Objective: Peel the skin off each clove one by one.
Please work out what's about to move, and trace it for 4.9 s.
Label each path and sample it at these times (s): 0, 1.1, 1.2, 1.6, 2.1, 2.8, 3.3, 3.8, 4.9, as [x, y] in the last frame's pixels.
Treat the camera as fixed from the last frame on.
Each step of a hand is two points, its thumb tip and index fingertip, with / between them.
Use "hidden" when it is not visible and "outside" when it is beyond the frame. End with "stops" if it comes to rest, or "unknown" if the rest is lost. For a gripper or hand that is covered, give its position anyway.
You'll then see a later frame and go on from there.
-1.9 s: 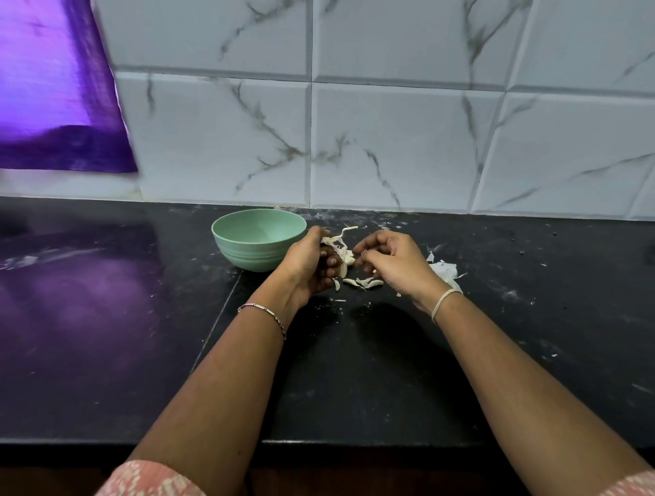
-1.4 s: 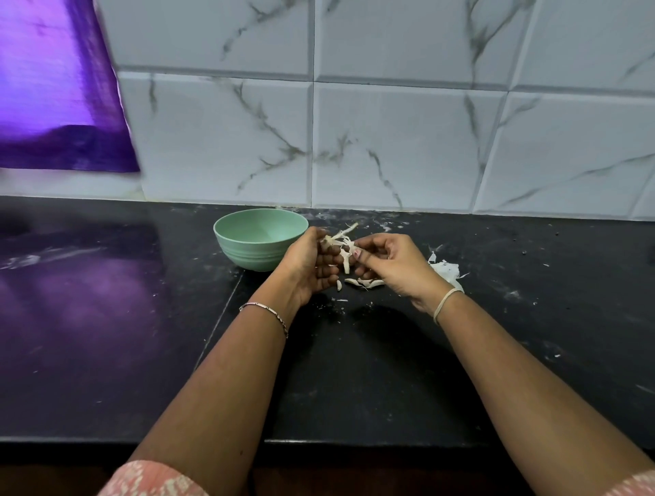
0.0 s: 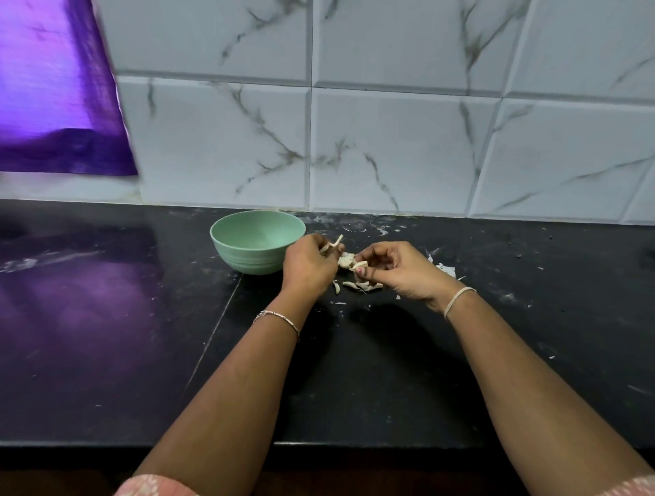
garlic bulb core with stalk: [333, 246] [364, 252] [365, 255] [414, 238] hidden hidden [412, 255] stops
left hand: [336, 242]/[329, 252] [345, 242]/[366, 243] [349, 243]/[367, 242] [341, 255]/[347, 247] [357, 278]/[359, 279] [348, 263]/[348, 261] [320, 263]/[319, 258] [335, 269]/[329, 255] [338, 267]/[341, 264]
right hand: [355, 271]/[352, 264] [405, 221]/[401, 220] [373, 240]/[374, 234] [411, 237]/[408, 234] [425, 245]/[426, 242] [367, 269]/[365, 265] [364, 281]/[359, 279] [358, 273]/[345, 270] [349, 276]/[351, 265]

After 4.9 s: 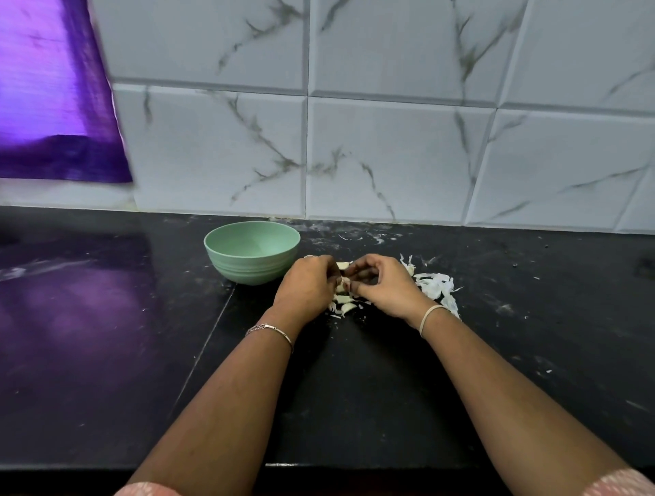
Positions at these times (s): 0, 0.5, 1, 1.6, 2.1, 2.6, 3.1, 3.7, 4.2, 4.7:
plump garlic clove: hidden [352, 263] [348, 260] [347, 259] [353, 259] [353, 264] [345, 261] [342, 266] stops
left hand: [334, 277]/[337, 274] [351, 267]/[352, 262] [346, 268]/[352, 256] [351, 265]/[346, 257] [359, 267]/[359, 251] [359, 280]/[354, 260] [353, 262]/[348, 255] [343, 268]/[337, 265] [345, 261]/[338, 263] [335, 280]/[332, 265]
right hand: [345, 287]/[346, 275] [354, 259]/[354, 253] [351, 264]/[350, 251] [358, 259]/[356, 258] [362, 257]/[361, 252] [368, 253]/[365, 253] [405, 245]/[404, 244] [449, 268]/[450, 266] [426, 257]/[421, 243] [409, 274]/[409, 266]

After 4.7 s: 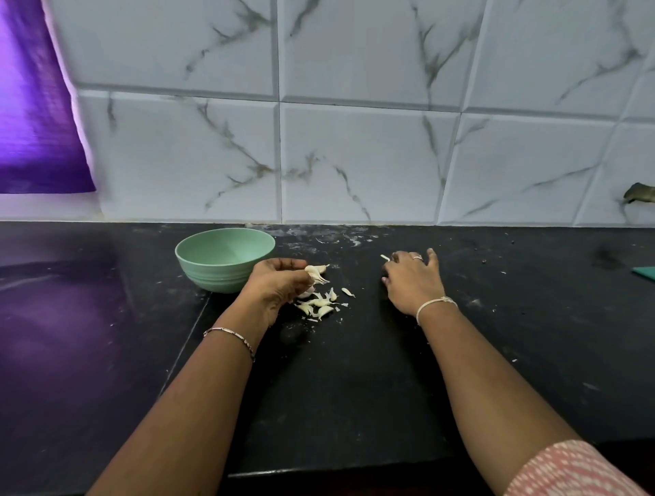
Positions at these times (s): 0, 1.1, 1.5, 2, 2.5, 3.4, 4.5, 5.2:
mint green bowl: [224, 259] [224, 259] [224, 259] [211, 252] [197, 266] stops
bunch of loose garlic cloves: [320, 304] [302, 289] [315, 294] stops
plump garlic clove: [315, 272] [289, 274] hidden hidden hidden hidden hidden hidden
left hand: [311, 284]/[308, 269] [278, 277]/[280, 264] [282, 276]/[290, 265] [231, 260]/[229, 261] [281, 274]/[280, 267] [283, 283]/[285, 276] [315, 266]/[311, 266] [318, 278]/[308, 266]
right hand: [384, 274]/[385, 266] [288, 295]/[299, 267] [313, 280]/[306, 271] [318, 272]/[317, 272] [327, 277]/[326, 272] [334, 284]/[318, 279] [316, 268]/[317, 266] [319, 266]/[323, 261]

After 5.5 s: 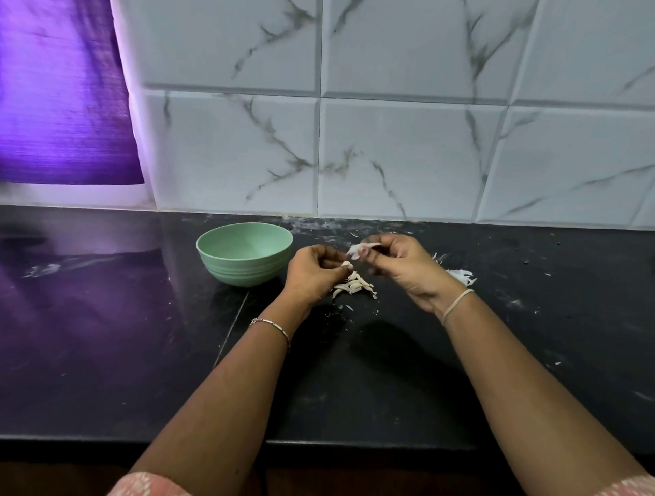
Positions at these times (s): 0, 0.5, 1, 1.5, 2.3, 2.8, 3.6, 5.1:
small garlic clove: [347, 265] [354, 263] [356, 260] [358, 253] [353, 251] [356, 253] [383, 262] [372, 301]
left hand: [352, 269]/[346, 261] [357, 264]/[354, 259] [352, 259]/[353, 255] [363, 254]/[356, 248] [350, 251]/[350, 251] [351, 254]/[352, 257] [337, 284]/[341, 280] [332, 275]/[341, 256]
right hand: [358, 252]/[356, 247] [460, 260]/[444, 256] [378, 248]/[377, 238] [361, 252]/[362, 251] [352, 254]/[351, 245] [356, 255]/[353, 246] [379, 264]/[381, 261] [369, 297]/[374, 301]

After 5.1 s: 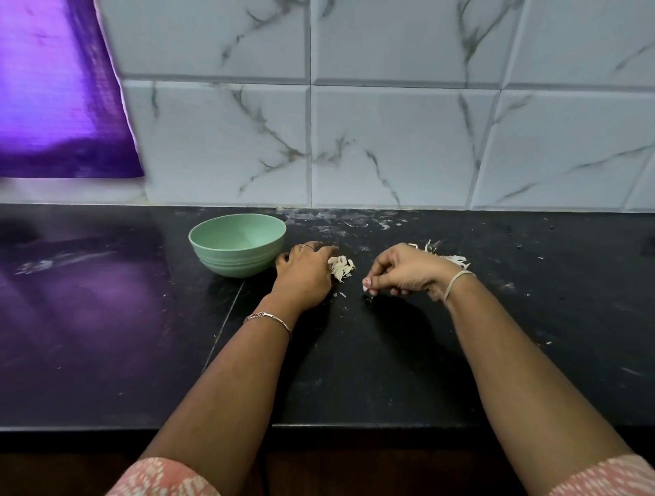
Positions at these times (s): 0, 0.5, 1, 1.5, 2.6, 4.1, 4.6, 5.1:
small garlic clove: [366, 288] [365, 293] [360, 291] [364, 294] [365, 277] [361, 271] [362, 247] [362, 255]
left hand: [326, 263]/[335, 245] [327, 266]/[326, 255] [334, 264]/[332, 253] [334, 265]/[332, 255] [335, 264]/[332, 253] [336, 266]/[332, 255] [355, 266]/[353, 239] [354, 243]/[356, 242]
right hand: [363, 284]/[369, 288] [361, 293]/[369, 292] [360, 292]/[367, 289] [360, 293]/[368, 293] [369, 283]/[371, 286] [358, 272]/[368, 275] [363, 237]/[360, 247] [362, 231]/[356, 247]

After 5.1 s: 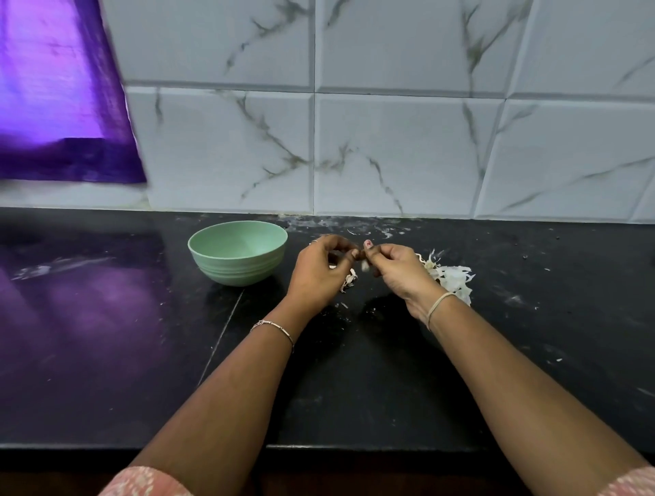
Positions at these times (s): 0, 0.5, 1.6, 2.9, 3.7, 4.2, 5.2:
small garlic clove: [364, 265] [337, 323] [353, 262] [361, 268] [350, 266] [356, 255] [358, 255]
left hand: [356, 252]/[359, 251] [355, 286]/[368, 278] [351, 267]/[355, 258] [341, 288]/[342, 281] [349, 268]/[353, 259] [358, 259]/[354, 255] [361, 258]/[355, 258]
right hand: [364, 240]/[358, 256] [377, 238]/[374, 259] [357, 260]/[358, 268] [361, 266]/[356, 272] [349, 266]/[357, 264] [356, 252]/[359, 254] [360, 250]/[360, 255]

